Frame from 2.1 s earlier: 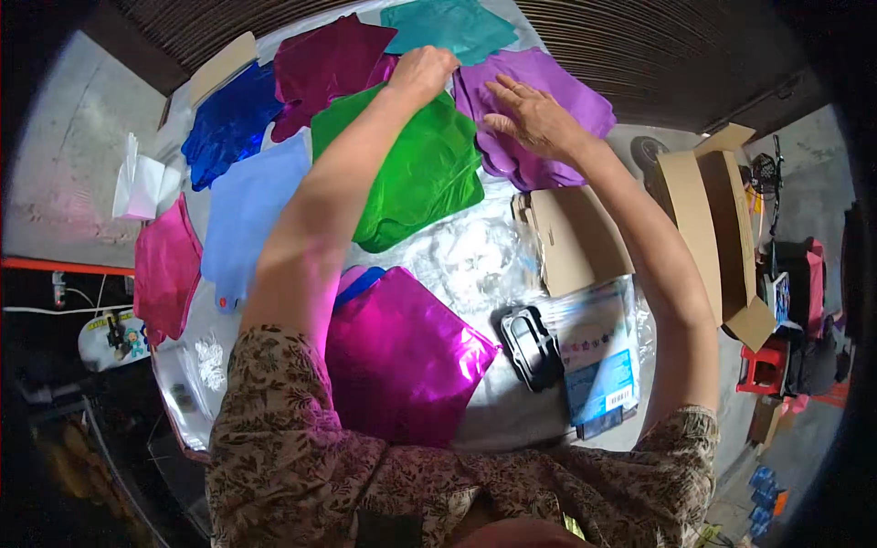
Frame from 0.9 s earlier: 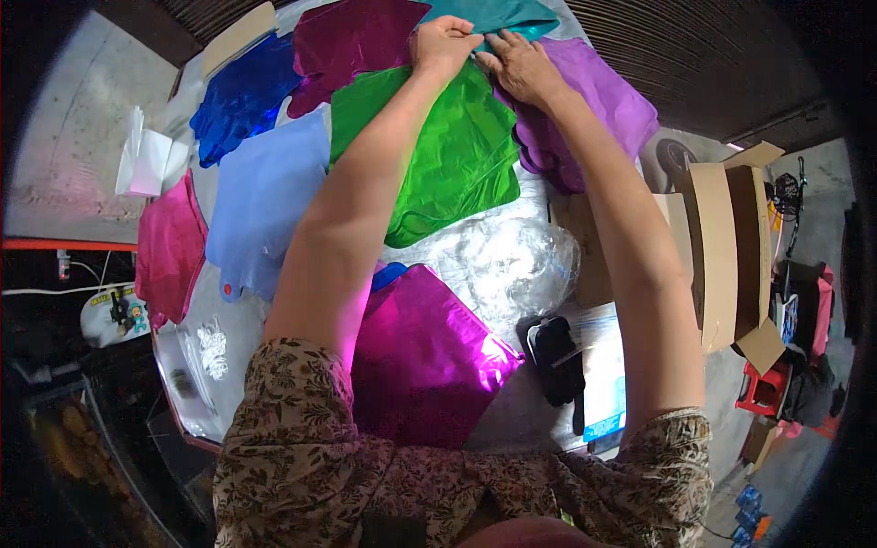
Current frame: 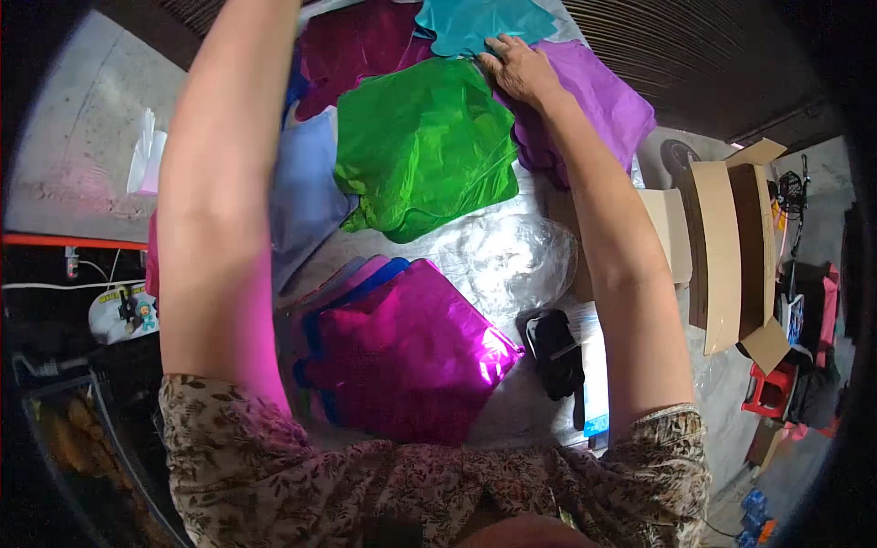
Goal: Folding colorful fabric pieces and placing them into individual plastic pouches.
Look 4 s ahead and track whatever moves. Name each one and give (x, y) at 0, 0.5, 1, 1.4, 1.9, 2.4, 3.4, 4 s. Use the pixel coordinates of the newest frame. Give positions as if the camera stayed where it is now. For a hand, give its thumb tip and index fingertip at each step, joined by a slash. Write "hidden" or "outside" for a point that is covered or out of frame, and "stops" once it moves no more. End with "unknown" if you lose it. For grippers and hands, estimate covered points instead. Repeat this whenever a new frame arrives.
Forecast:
teal foil sheet: (465, 52) (361, 186) (427, 377) (464, 363) (431, 325) (434, 322) stops
left hand: outside (334, 173)/(341, 147) (406, 445)/(421, 450) outside outside outside (293, 322)/(283, 305) (281, 352)/(267, 315)
right hand: (480, 56)/(489, 37) (484, 104)/(446, 134) (521, 368)/(511, 354) (522, 403)/(525, 400) (485, 377)/(489, 358) (489, 385)/(495, 376) (495, 388)/(500, 373) (483, 393)/(533, 360)

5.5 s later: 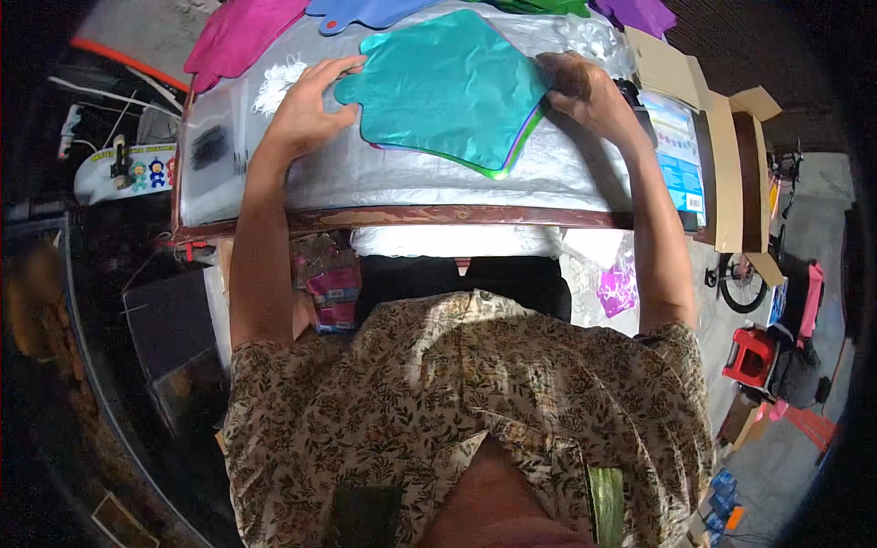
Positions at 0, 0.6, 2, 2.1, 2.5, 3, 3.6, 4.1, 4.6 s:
teal foil sheet: (445, 90) (452, 88) (469, 91) (475, 87) (468, 80) (455, 89) (452, 95) (450, 93) (459, 92)
stack of multicolored foil sheets: (445, 96) (452, 94) (469, 101) (473, 96) (469, 86) (453, 96) (453, 99) (450, 96) (459, 95)
left hand: (350, 107)/(362, 59) (358, 101)/(365, 64) (437, 146)/(456, 120) (448, 151)/(460, 134) (451, 145)/(459, 129) (372, 146)/(371, 109) (353, 77)/(357, 54) (354, 69)/(361, 51) (380, 145)/(366, 115)
right hand: (558, 99)/(545, 57) (539, 72)/(534, 50) (567, 71)/(557, 61) (556, 68)/(547, 64) (556, 67)/(543, 56) (570, 89)/(554, 61) (583, 87)/(562, 63) (573, 88)/(551, 65) (565, 69)/(559, 52)

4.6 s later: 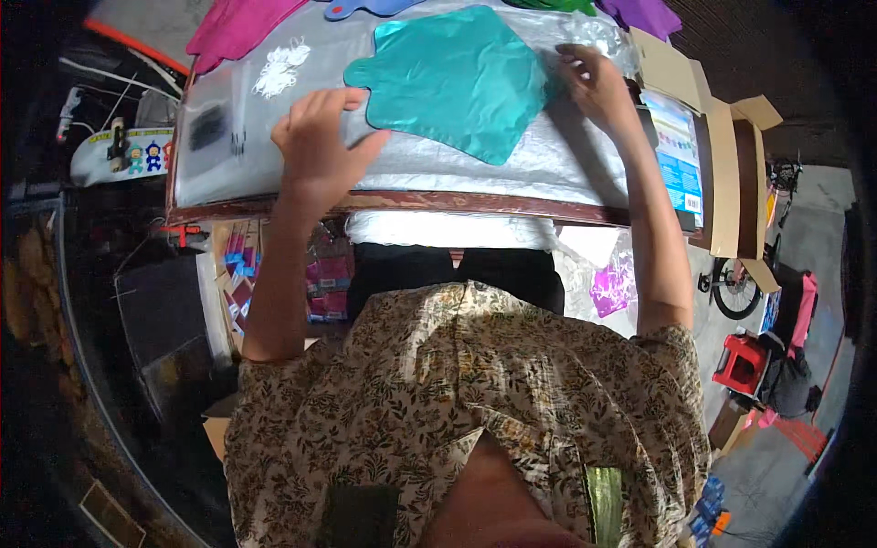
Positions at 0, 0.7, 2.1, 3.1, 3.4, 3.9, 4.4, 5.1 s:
left hand: (375, 132)/(363, 101) (374, 128)/(363, 97) (363, 87)/(369, 56) (361, 125)/(364, 97) (357, 119)/(363, 94) (362, 127)/(365, 100) (375, 133)/(370, 105) (383, 125)/(403, 100)
right hand: (563, 64)/(558, 47) (573, 79)/(565, 58) (573, 85)/(564, 65) (574, 89)/(576, 57) (564, 88)/(559, 67) (575, 79)/(566, 58) (562, 77)/(556, 62) (546, 112)/(513, 95)

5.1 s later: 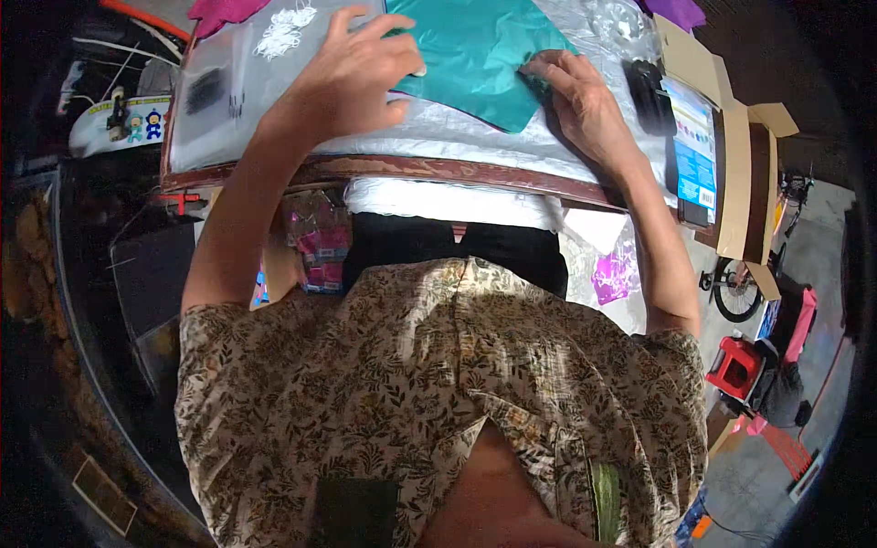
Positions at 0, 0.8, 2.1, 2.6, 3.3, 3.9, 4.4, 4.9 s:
teal foil sheet: (473, 55) (462, 22) (486, 21) (493, 21) (464, 11) (474, 22) (468, 29) (470, 56)
stack of multicolored foil sheets: (473, 59) (461, 30) (486, 49) (489, 47) (469, 43) (489, 59) (485, 71) (474, 55)
left hand: (391, 87)/(414, 63) (385, 54)/(387, 35) (427, 64)/(411, 66) (411, 59)/(403, 53) (465, 63)/(439, 55) (485, 87)/(457, 71) (470, 91)/(449, 67) (457, 75)/(440, 36)
right hand: (563, 89)/(531, 68) (536, 78)/(538, 70) (520, 79)/(527, 47) (514, 127)/(520, 71) (488, 122)/(496, 68) outside (519, 34)/(526, 24) (499, 91)/(493, 80)

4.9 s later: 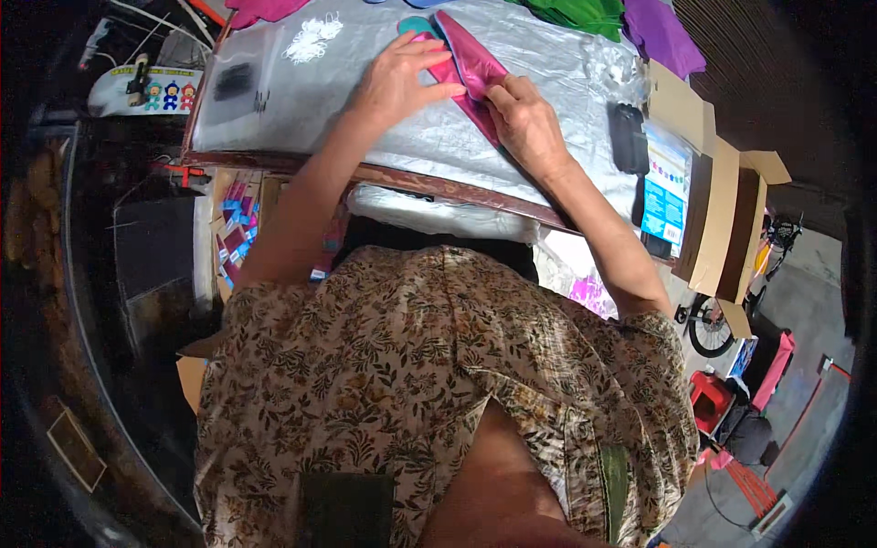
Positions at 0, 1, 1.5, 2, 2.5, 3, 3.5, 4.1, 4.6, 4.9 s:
teal foil sheet: (469, 71) (489, 78) (488, 76) (488, 79) (494, 94) (500, 98) (505, 99) (494, 92) (492, 97) (490, 99)
stack of multicolored foil sheets: (473, 71) (489, 73) (488, 69) (488, 72) (494, 92) (500, 98) (505, 96) (494, 88) (492, 95) (490, 96)
left hand: (455, 88)/(444, 52) (467, 65)/(465, 37) (464, 100)/(476, 71) (468, 115)/(487, 92) (467, 135)/(490, 115) (473, 142)/(492, 123) (475, 140)/(497, 123) (460, 127)/(488, 113) (447, 113)/(470, 101) (439, 105)/(459, 100)
right hand: (491, 105)/(487, 94) (493, 123)/(482, 93) (491, 123)/(478, 90) (501, 103)/(498, 89) (508, 43)/(529, 42) (467, 55)/(508, 35) outside (540, 133)/(548, 110) (536, 102)/(517, 91) (532, 102)/(514, 93)

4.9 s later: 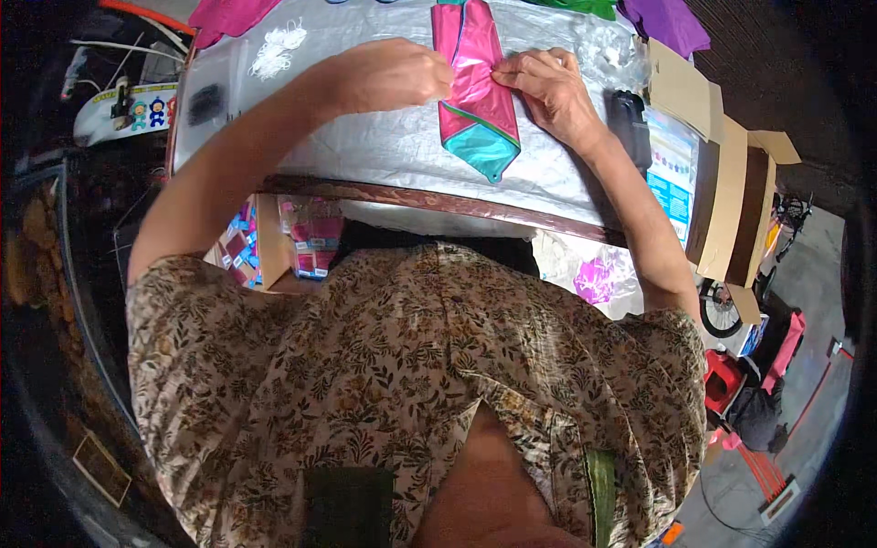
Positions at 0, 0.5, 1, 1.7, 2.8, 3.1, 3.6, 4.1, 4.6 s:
teal foil sheet: (474, 85) (471, 83) (471, 58) (457, 25) (457, 54) (484, 71) (489, 97) (479, 108) (499, 112)
stack of multicolored foil sheets: (474, 82) (471, 81) (468, 49) (457, 25) (456, 57) (486, 74) (490, 101) (481, 112) (497, 117)
left hand: (420, 95)/(441, 88) (424, 95)/(431, 88) (438, 87)/(437, 74) (447, 49)/(414, 46) (448, 37)/(462, 30) (479, 50)/(486, 45) (492, 84)/(495, 73) (480, 84)/(483, 78) (519, 110)/(514, 94)
right hand: (520, 87)/(500, 78) (519, 85)/(499, 79) (516, 91)/(503, 77) (484, 55)/(495, 58) (497, 87)/(497, 91) (524, 110)/(528, 103) (525, 112)/(528, 106) (517, 146)/(515, 158) (532, 114)/(531, 113)

